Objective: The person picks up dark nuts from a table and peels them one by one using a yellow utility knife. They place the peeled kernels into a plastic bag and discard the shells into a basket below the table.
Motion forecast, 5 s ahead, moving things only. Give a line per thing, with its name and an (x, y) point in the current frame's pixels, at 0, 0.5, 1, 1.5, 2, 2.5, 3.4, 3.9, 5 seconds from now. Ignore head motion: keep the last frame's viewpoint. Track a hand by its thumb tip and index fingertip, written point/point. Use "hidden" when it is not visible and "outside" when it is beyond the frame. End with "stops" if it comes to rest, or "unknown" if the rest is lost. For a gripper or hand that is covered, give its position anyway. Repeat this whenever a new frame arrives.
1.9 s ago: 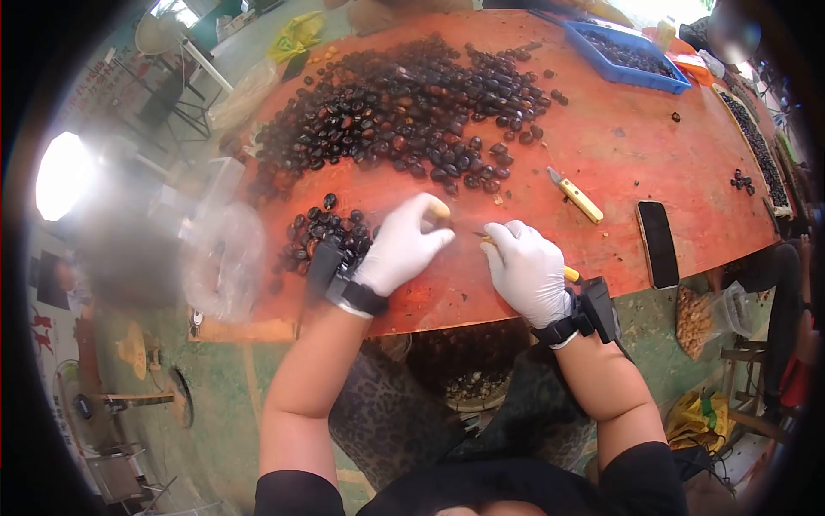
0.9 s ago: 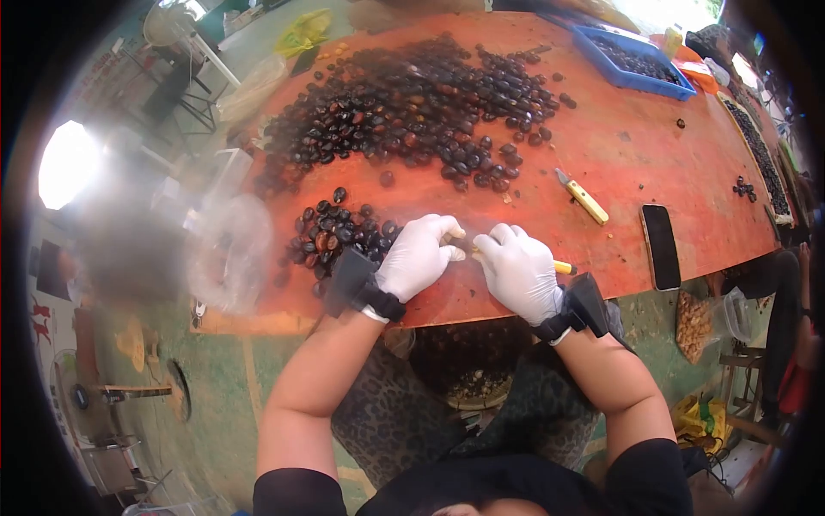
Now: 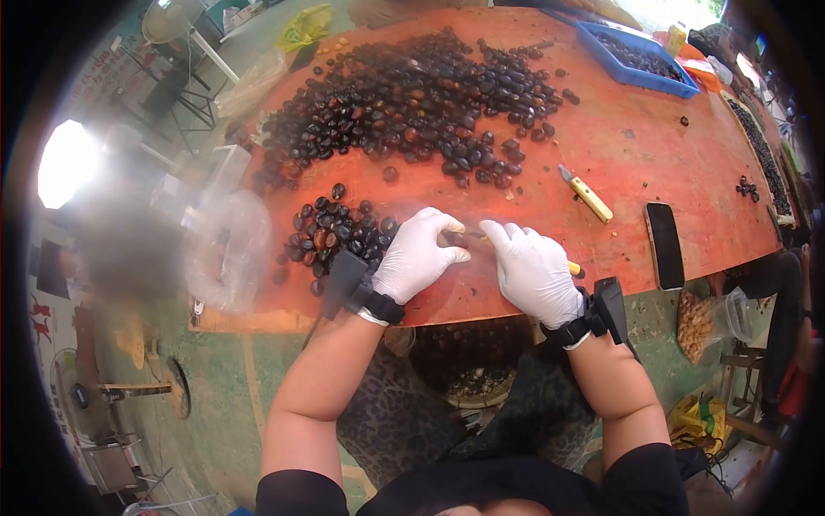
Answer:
yellow utility knife: (572, 268) (575, 259) (571, 273) (582, 271) (579, 263) (573, 265) (590, 273) (590, 257) (588, 266)
dark nut: (454, 239) (455, 239) (454, 241) (408, 246) hidden hidden hidden hidden hidden
dark nut: (389, 174) (389, 174) (389, 174) (426, 210) (461, 246) (457, 248) (424, 260) stops
dark nut: hidden hidden hidden hidden hidden hidden hidden (469, 229) (443, 246)
left hand: (460, 253)/(455, 232) (462, 253)/(456, 234) (464, 254)/(447, 239) (409, 203)/(389, 187) (453, 257)/(464, 238) (459, 260)/(456, 243) (463, 203)/(441, 189) (470, 239)/(467, 222) (437, 256)/(439, 237)
right hand: (496, 252)/(497, 243) (498, 252)/(497, 247) (491, 256)/(495, 251) (503, 244)/(512, 239) (498, 248)/(502, 243) (493, 259)/(495, 256) (512, 246)/(519, 241) (515, 243)/(515, 235) (511, 251)/(512, 244)

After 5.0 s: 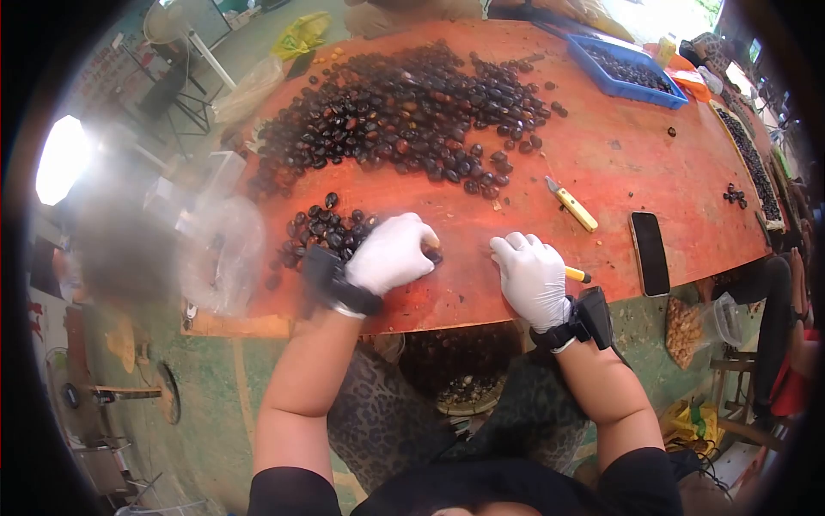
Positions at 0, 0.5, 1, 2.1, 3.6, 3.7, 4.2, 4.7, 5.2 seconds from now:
dark nut: hidden (437, 181) (457, 241) (453, 241) hidden hidden hidden hidden hidden
dark nut: hidden hidden hidden hidden hidden hidden hidden (468, 187) (457, 238)
left hand: (426, 264)/(428, 246) (440, 188)/(438, 167) (459, 254)/(460, 234) (457, 252)/(449, 237) (453, 254)/(450, 239) (453, 257)/(450, 240) (439, 254)/(439, 238) (473, 198)/(462, 183) (456, 251)/(456, 233)
right hand: (497, 259)/(499, 253) (495, 256)/(498, 248) (487, 252)/(486, 243) (493, 260)/(492, 254) (489, 260)/(486, 250) (486, 259)/(483, 248) (490, 263)/(489, 252) (500, 250)/(503, 240) (486, 256)/(484, 242)

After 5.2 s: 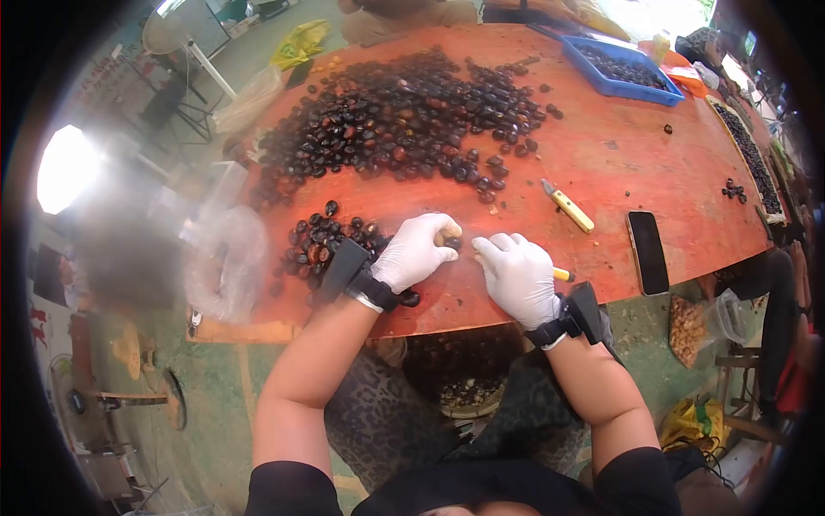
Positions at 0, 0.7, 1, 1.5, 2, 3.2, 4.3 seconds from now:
dark nut: (452, 243) (452, 247) (430, 248) (421, 255) (421, 255) (421, 255) hidden
dark nut: hidden hidden hidden hidden (451, 242) (434, 253) hidden
left hand: (453, 255)/(453, 237) (451, 258)/(447, 241) (431, 259)/(434, 243) (410, 189)/(395, 173) (451, 252)/(451, 237) (413, 186)/(395, 181) (454, 254)/(457, 236)

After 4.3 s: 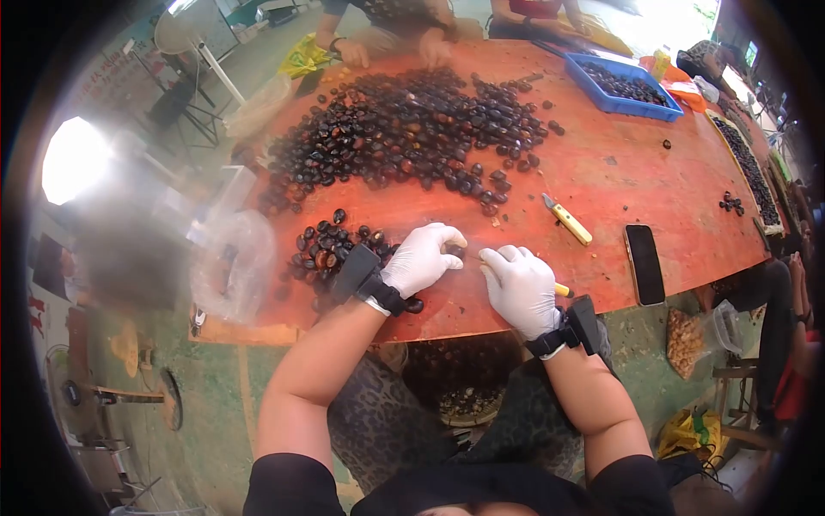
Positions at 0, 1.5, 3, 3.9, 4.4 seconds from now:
yellow utility knife: (561, 289) (578, 288) (565, 293) (533, 254) (532, 214)
dark nut: (455, 252) (440, 272) hidden hidden hidden
dark nut: hidden (489, 211) (458, 253) hidden hidden
left hand: (457, 263)/(461, 246) (485, 223)/(490, 199) (461, 265)/(457, 252) (415, 271)/(411, 254) (414, 148)/(396, 134)
right hand: (485, 268)/(486, 258) (513, 248)/(518, 242) (494, 270)/(494, 263) (545, 275)/(552, 245) (535, 245)/(545, 216)

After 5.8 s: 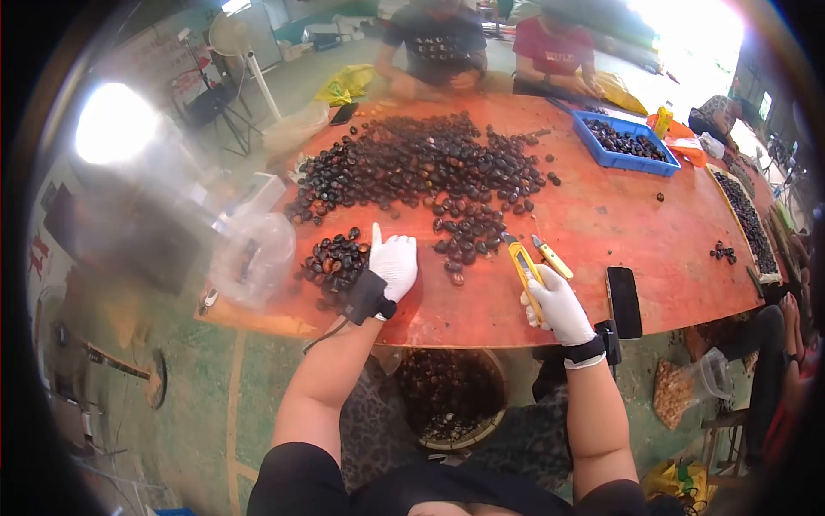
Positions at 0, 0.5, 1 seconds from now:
yellow utility knife: (526, 270) (515, 277) (501, 282)
left hand: (407, 253)/(408, 245) (451, 278)/(457, 261) (437, 288)/(446, 271)
right hand: (529, 281)/(521, 277) (517, 287)/(510, 282) (503, 299)/(499, 288)

